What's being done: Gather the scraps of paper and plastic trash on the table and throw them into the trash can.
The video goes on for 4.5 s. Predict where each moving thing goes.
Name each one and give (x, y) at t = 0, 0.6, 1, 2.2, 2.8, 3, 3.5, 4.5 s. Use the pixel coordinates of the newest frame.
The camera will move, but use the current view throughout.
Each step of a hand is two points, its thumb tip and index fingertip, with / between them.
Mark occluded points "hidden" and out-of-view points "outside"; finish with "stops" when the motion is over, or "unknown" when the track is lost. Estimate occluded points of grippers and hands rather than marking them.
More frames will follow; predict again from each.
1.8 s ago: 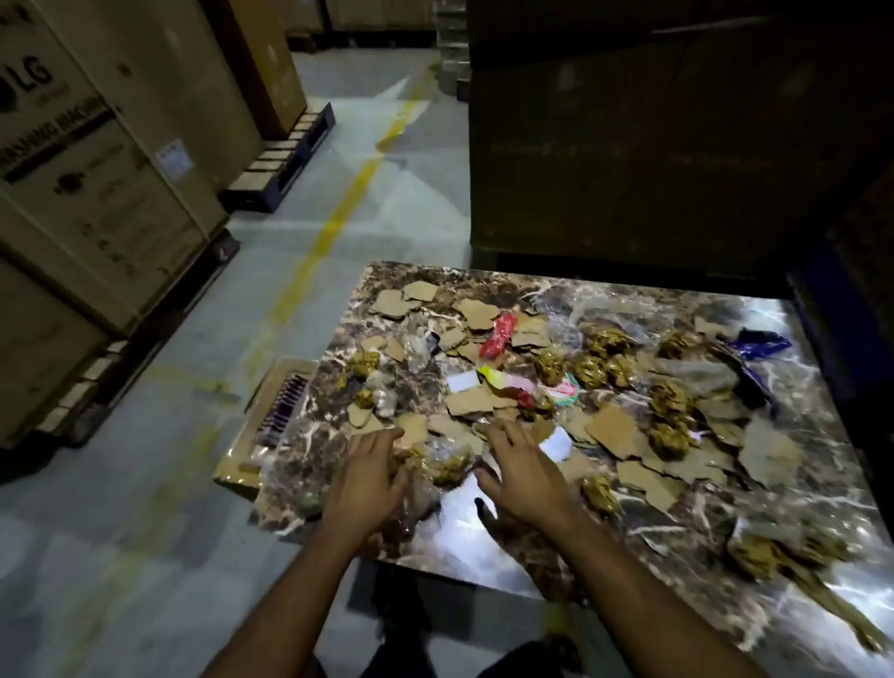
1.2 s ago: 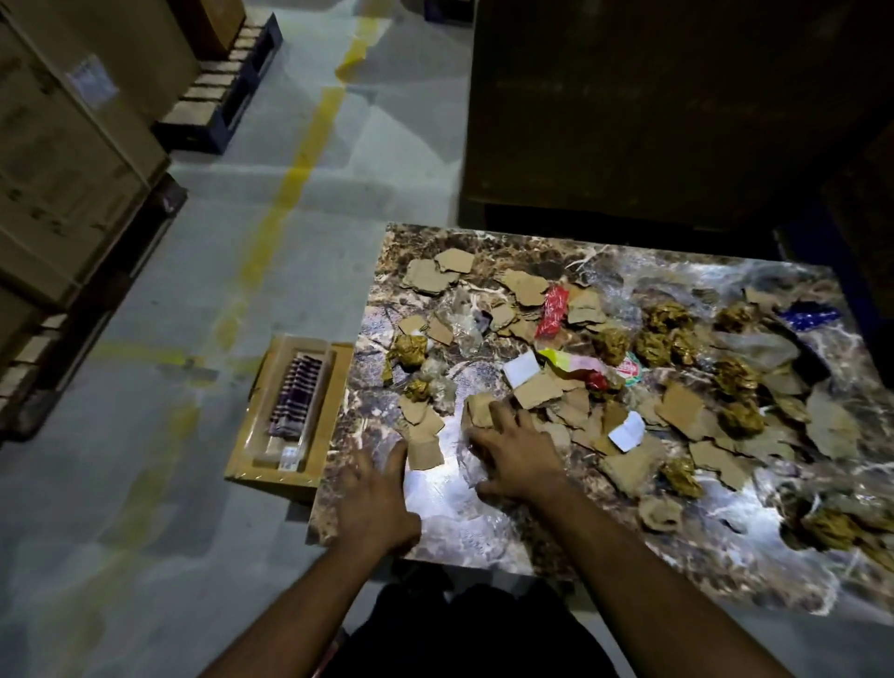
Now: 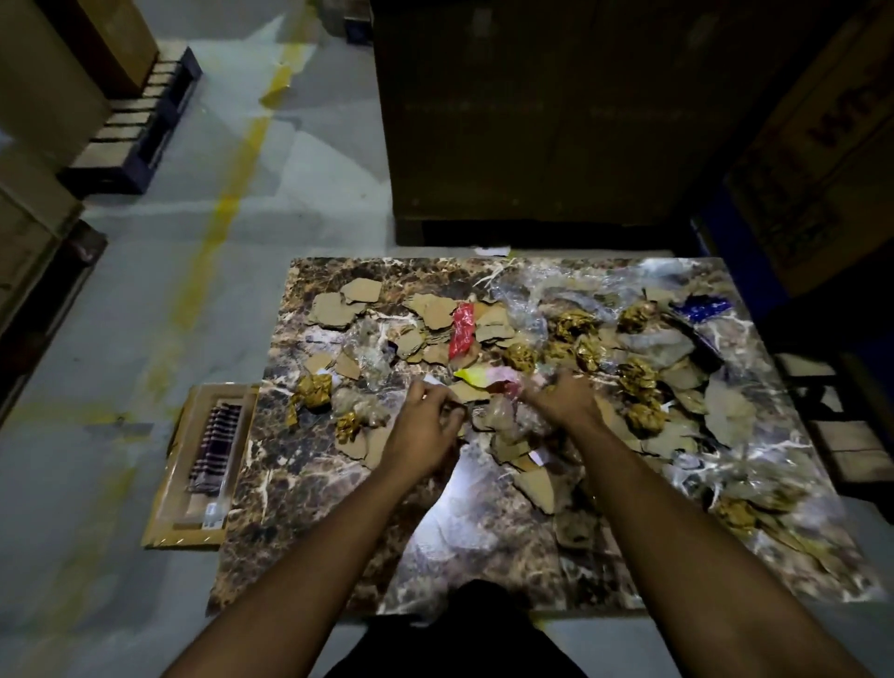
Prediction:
pile of cardboard, tape and plastic scraps: (531, 375) (547, 395) (542, 400) (556, 385) (552, 376) (542, 367) (530, 360) (535, 369)
blue foil wrapper: (703, 308) (703, 308) (703, 308) (703, 308) (703, 308) (703, 308) (703, 308) (685, 372)
long crumpled brown tape: (761, 517) (761, 517) (761, 517) (759, 517) (641, 453) (593, 410) (499, 393) hidden
left hand: (458, 408)/(454, 401) (512, 450)/(505, 392) (507, 476)/(514, 413) (567, 453)/(564, 396) (586, 473)/(579, 414) (590, 470)/(565, 394) (514, 441)/(493, 376) (564, 450)/(548, 394)
right hand: (511, 381)/(557, 377) (571, 548)/(619, 470) (570, 494)/(587, 461) (703, 479)/(747, 445) (665, 477)/(681, 437) (602, 432)/(618, 383) (505, 433)/(505, 357) (628, 424)/(627, 378)

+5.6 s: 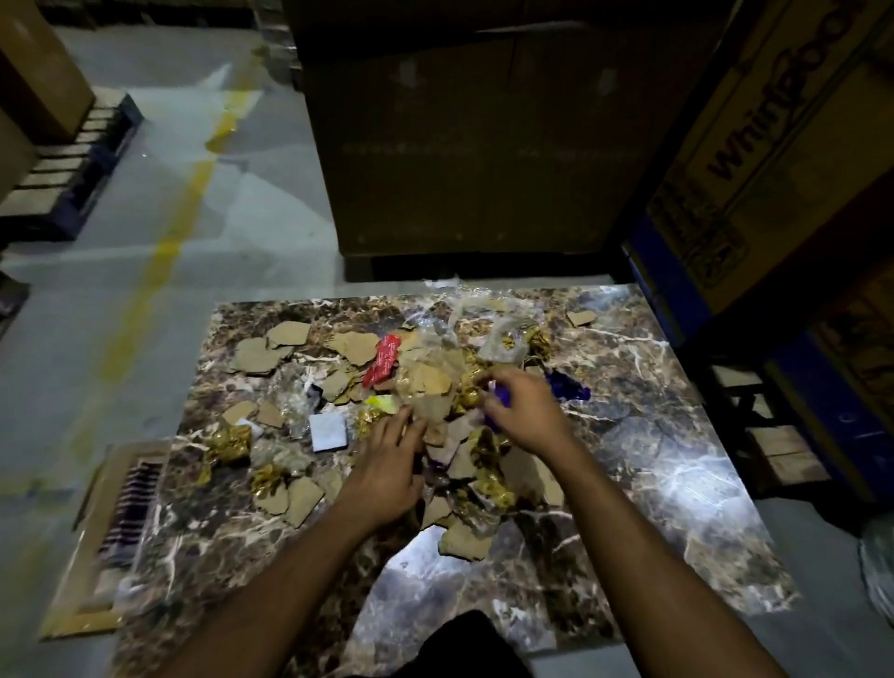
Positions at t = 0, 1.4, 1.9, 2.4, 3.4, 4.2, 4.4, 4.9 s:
pile of cardboard, tape and plastic scraps: (412, 405) (412, 408) (398, 421) (417, 423) (412, 427) (411, 443) (409, 438) (405, 429)
blue foil wrapper: (556, 386) (562, 424) (562, 424) (562, 424) (562, 424) (537, 465) (532, 467) (497, 439)
left hand: (416, 473)/(424, 413) (483, 430)/(465, 383) (455, 452)/(444, 433) (478, 465)/(459, 411) (452, 473)/(466, 394) (398, 469)/(394, 415) (476, 562)/(457, 482) (484, 567)/(475, 485)
right hand: (486, 399)/(476, 381) (478, 371)/(469, 349) (457, 474)/(454, 435) (520, 379)/(509, 368) (508, 388)/(495, 371) (528, 517)/(553, 458) (517, 513)/(538, 457) (512, 429)/(508, 396)

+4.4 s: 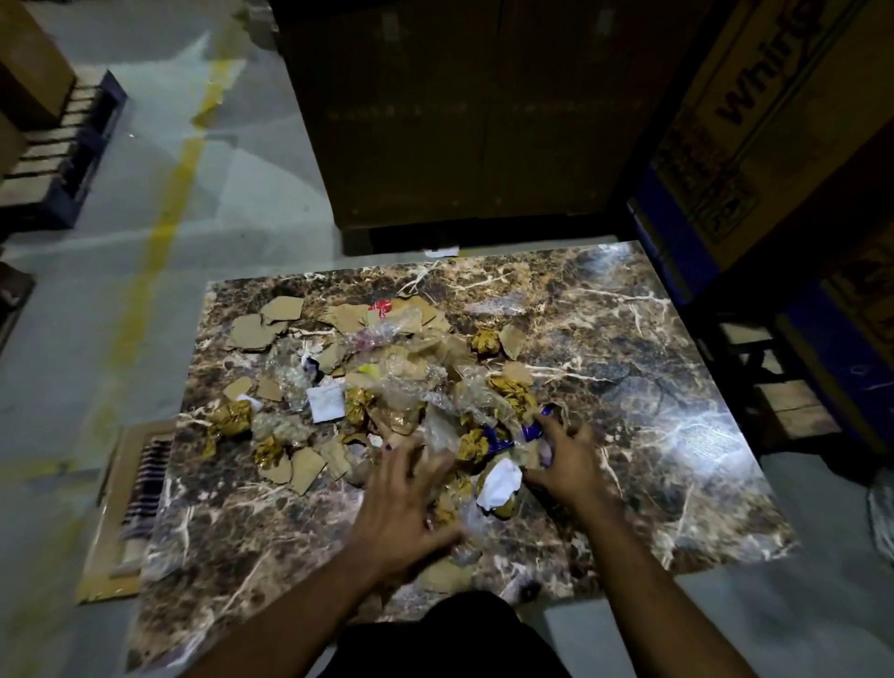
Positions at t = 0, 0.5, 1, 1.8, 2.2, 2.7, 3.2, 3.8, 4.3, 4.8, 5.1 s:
pile of cardboard, tape and plastic scraps: (405, 405) (399, 397) (385, 388) (374, 385) (361, 373) (379, 372) (378, 390) (413, 380) (418, 377) (418, 379) (406, 389)
blue foil wrapper: (528, 429) (489, 402) (510, 382) (534, 358) stops
left hand: (472, 521)/(452, 446) (482, 526)/(472, 449) (467, 519)/(454, 452) (272, 408)/(228, 377) (283, 407)/(244, 371) (277, 408)/(257, 388) (270, 408)/(262, 410) (443, 370)/(437, 352) (441, 385)/(439, 350) (396, 384)/(393, 350) (311, 433)/(294, 404)
right hand: (516, 474)/(536, 419) (505, 392)/(500, 360) (454, 439)/(446, 373) (280, 346)/(276, 313) (265, 387)/(229, 336) (304, 390)/(275, 366) (313, 341)/(298, 321) (458, 385)/(461, 353) (433, 416)/(438, 365) (487, 380)/(491, 341) (418, 402)/(417, 373)

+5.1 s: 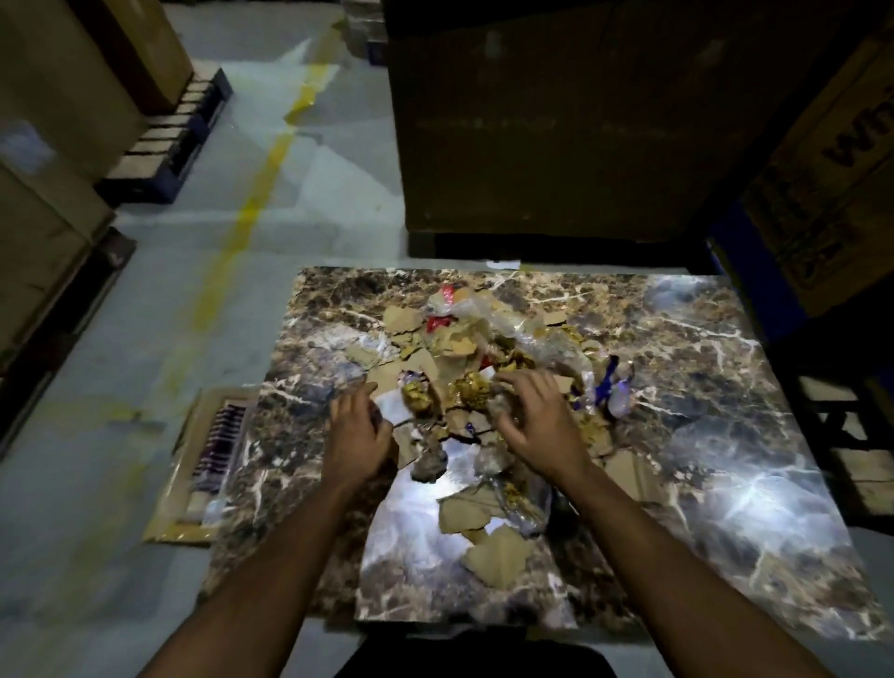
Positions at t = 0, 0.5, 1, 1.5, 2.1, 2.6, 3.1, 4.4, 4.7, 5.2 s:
left hand: (385, 420)/(372, 390) (357, 474)/(355, 428) (385, 473)/(377, 453) (432, 388)/(445, 356) (433, 488)/(441, 459) (427, 491)/(428, 462) (442, 373)/(435, 364) (453, 515)/(451, 510) (458, 441)/(460, 437) (486, 388)/(482, 383)
right hand: (497, 405)/(498, 377) (372, 501)/(365, 451) (403, 473)/(401, 466) (505, 377)/(510, 374) (461, 478)/(451, 458) (467, 499)/(466, 490) (510, 373)/(516, 372) (484, 542)/(485, 519) (515, 448)/(515, 433) (539, 389)/(549, 382)

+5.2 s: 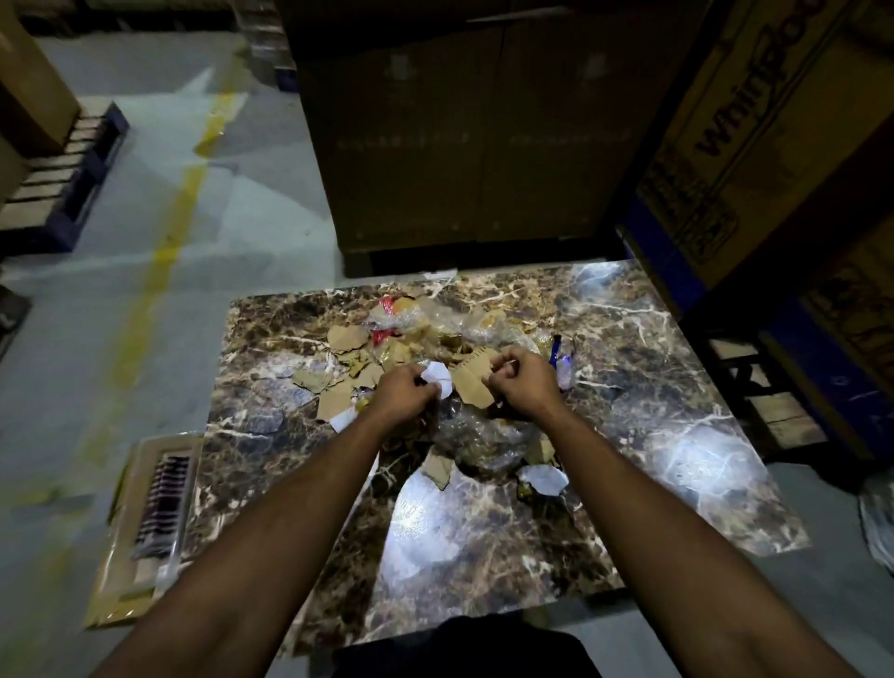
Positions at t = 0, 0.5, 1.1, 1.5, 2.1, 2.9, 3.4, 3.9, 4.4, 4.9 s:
pile of cardboard, tape and plastic scraps: (440, 377) (452, 382) (457, 386) (457, 386) (450, 377) (442, 366) (440, 365) stops
bunch of clear plastic and cardboard scraps: (482, 440) (482, 440) (482, 440) (482, 440) (493, 436) (490, 425) (484, 424) (457, 374) (466, 385) (473, 378)
left hand: (439, 389)/(434, 386) (433, 385)/(419, 368) (484, 439)/(496, 436) (481, 459)/(470, 454) (491, 413)/(477, 425) (501, 410)/(476, 413) (498, 423)/(476, 409) (454, 362)/(453, 365) (477, 369)/(477, 376) (481, 378)/(497, 377)
right hand: (488, 382)/(496, 374) (533, 366)/(527, 359) (582, 431)/(574, 423) (588, 456)/(593, 430) (537, 407)/(539, 405) (502, 413)/(537, 376) (511, 433)/(524, 395) (541, 340)/(528, 326) (503, 369)/(492, 347) (514, 375)/(529, 344)

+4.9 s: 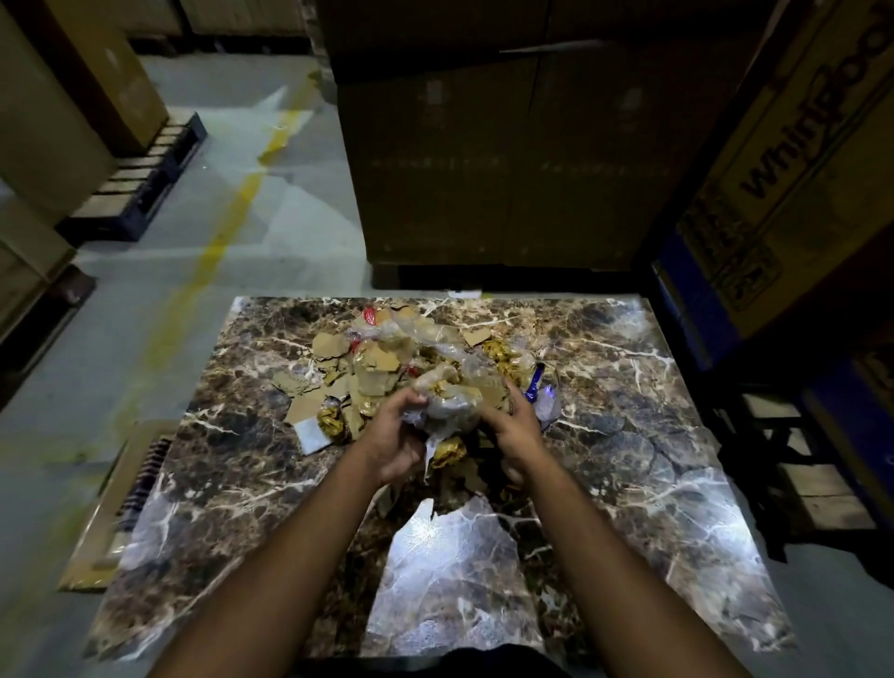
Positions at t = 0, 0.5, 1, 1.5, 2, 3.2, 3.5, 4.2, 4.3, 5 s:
bunch of clear plastic and cardboard scraps: (450, 403) (433, 393) (364, 433) (96, 590) outside outside outside outside outside hidden
left hand: (431, 404)/(445, 405) (422, 400)/(424, 378) (354, 440)/(343, 401) (106, 607)/(47, 562) outside outside outside outside outside (245, 542)/(268, 527)
right hand: (468, 405)/(495, 374) (455, 397)/(453, 388) (365, 433)/(356, 397) (111, 620)/(76, 572) outside outside outside outside outside (372, 519)/(363, 510)

